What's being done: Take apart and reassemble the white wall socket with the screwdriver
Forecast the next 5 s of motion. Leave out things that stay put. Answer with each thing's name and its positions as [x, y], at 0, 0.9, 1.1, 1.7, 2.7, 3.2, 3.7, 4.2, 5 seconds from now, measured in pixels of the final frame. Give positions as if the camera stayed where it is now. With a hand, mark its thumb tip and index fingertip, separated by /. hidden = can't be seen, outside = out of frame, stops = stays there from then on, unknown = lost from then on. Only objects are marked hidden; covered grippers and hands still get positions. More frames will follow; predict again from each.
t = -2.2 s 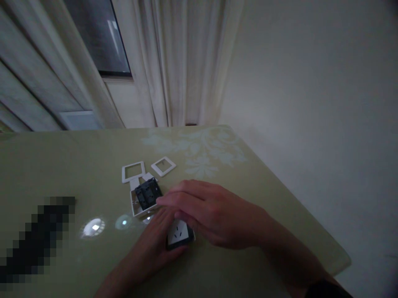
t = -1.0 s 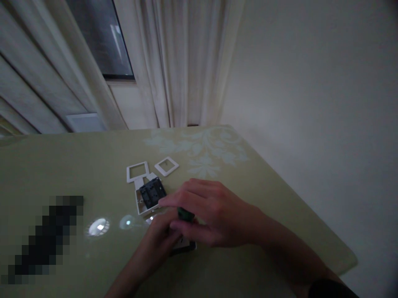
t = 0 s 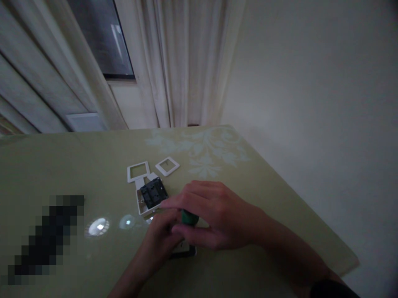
green-handled screwdriver: [190, 218] hidden hidden [187, 207] [191, 221] [191, 217] [190, 214] [196, 199] [199, 195]
black socket module with white face: [183, 249] [179, 241] [181, 243] [183, 243] [182, 245] [183, 243] [183, 243] [180, 237] [179, 234]
left hand: [190, 224]/[185, 235] [176, 249]/[189, 224] [177, 249]/[190, 227] [179, 252]/[191, 218] [183, 251]/[190, 218] [182, 253]/[191, 220] [184, 253]/[189, 220] [185, 248]/[184, 218] [185, 245]/[186, 210]
right hand: [174, 232]/[162, 211] [179, 219]/[161, 206] [179, 218]/[162, 204] [179, 216]/[161, 202] [177, 235]/[166, 209] [184, 227]/[172, 221] [182, 222]/[175, 215] [189, 209]/[177, 191] [192, 202]/[183, 176]

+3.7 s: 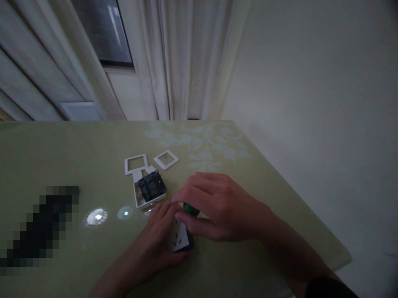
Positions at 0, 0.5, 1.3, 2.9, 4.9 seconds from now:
green-handled screwdriver: [190, 209] [198, 195] [200, 190] hidden [283, 180]
black socket module with white face: [181, 236] [177, 230] [177, 228] [164, 219] [222, 144]
left hand: [182, 245]/[188, 214] [182, 241]/[183, 212] [183, 238]/[185, 204] unknown
right hand: [182, 217]/[174, 209] [189, 205]/[177, 185] [193, 197]/[185, 170] [168, 238]/[162, 202] [228, 174]/[246, 135]

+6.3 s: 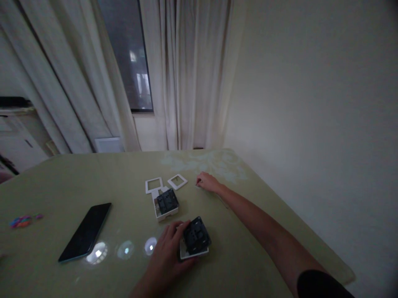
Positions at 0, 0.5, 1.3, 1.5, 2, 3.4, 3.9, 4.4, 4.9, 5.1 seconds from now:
green-handled screwdriver: hidden hidden [234, 213] [233, 216] [217, 209] [212, 217] [213, 215] [213, 215] [216, 204] [218, 202]
black socket module with white face: [196, 235] [197, 233] [196, 181] [195, 180] stops
white square back box: [192, 243] [193, 241] [198, 187] [196, 186] [193, 187] stops
black switch module: [167, 201] [167, 201] [167, 201] [167, 201] [167, 201] [167, 201] [169, 201] [168, 203] [194, 225] [195, 225]
white square back box: [165, 208] [165, 208] [165, 208] [165, 208] [165, 208] [165, 208] [171, 207] [170, 210] [195, 230] [195, 221]
left hand: [190, 256]/[191, 223] [188, 251]/[188, 222] [197, 189]/[194, 181] [197, 192]/[194, 186] [200, 221]/[201, 220] [191, 221]/[197, 219] [171, 201]/[168, 193] [165, 202]/[164, 194] [192, 226]/[193, 216] [194, 226]/[190, 225]

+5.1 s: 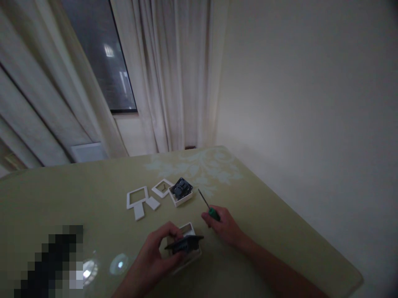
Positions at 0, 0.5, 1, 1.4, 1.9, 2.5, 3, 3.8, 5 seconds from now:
green-handled screwdriver: [211, 211] [211, 217] [213, 210] [209, 215] [210, 215] [206, 222] [210, 229] [206, 231] [204, 238]
black switch module: [185, 243] [195, 240] [194, 225] [200, 244] [202, 252] [199, 250] [198, 250] [195, 247] [192, 248]
white square back box: [185, 251] [185, 251] [187, 249] [197, 253] [198, 256] [198, 253] [197, 252] [195, 248] [192, 249]
left hand: [183, 247]/[179, 245] [180, 253]/[194, 254] [183, 266]/[183, 216] [192, 276]/[190, 223] [192, 275]/[196, 232] [193, 273]/[195, 232] [193, 273]/[195, 235] [192, 267]/[193, 234] [142, 198]/[140, 189]
right hand: [201, 213]/[209, 223] [200, 229]/[202, 224] [200, 216]/[205, 217] [198, 225]/[205, 227] [199, 227]/[203, 225] [202, 231]/[204, 231] [210, 269]/[200, 230] [210, 272]/[195, 229] [207, 274]/[192, 229]

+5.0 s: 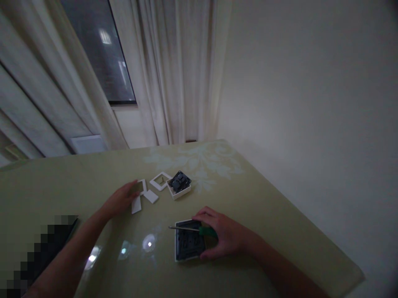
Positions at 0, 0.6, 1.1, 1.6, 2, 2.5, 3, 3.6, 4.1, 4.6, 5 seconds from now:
white square cover frame: [137, 189] [135, 198] stops
small metal screw: hidden hidden hidden [166, 211] [172, 225] [179, 235] [180, 237] [183, 238] hidden hidden hidden
left hand: [141, 191]/[139, 182] [134, 193]/[135, 193] [130, 196]/[131, 202] [162, 210]/[163, 212] [169, 221]/[165, 223] [176, 234]/[178, 235] [175, 238]/[180, 239] [175, 239]/[183, 242] [173, 242]/[184, 244] [171, 242]/[183, 244] [171, 243]/[184, 247]

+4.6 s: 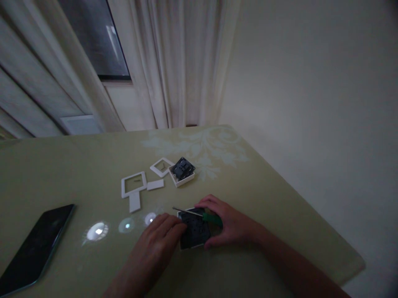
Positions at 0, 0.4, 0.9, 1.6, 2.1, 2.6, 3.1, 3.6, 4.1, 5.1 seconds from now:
green-handled screwdriver: [205, 216] [204, 216] [204, 217] [205, 216] [211, 195] [203, 185] [192, 190] [190, 202] [186, 210] [179, 214]
left hand: [174, 230]/[187, 232] [174, 231]/[188, 235] [178, 228]/[187, 233] [180, 229]/[186, 233] [188, 247]/[186, 209] [191, 238]/[187, 210] [191, 239]/[187, 212] [191, 238]/[188, 210] [191, 238]/[189, 216] [194, 239]/[190, 212]
right hand: [205, 257]/[193, 210] [206, 257]/[193, 210] [206, 257]/[193, 210] [206, 256]/[193, 211] [218, 204]/[205, 193] [193, 186]/[199, 176] [181, 195]/[185, 185] [177, 209]/[176, 198] [177, 227]/[163, 204] [184, 216]/[162, 203]

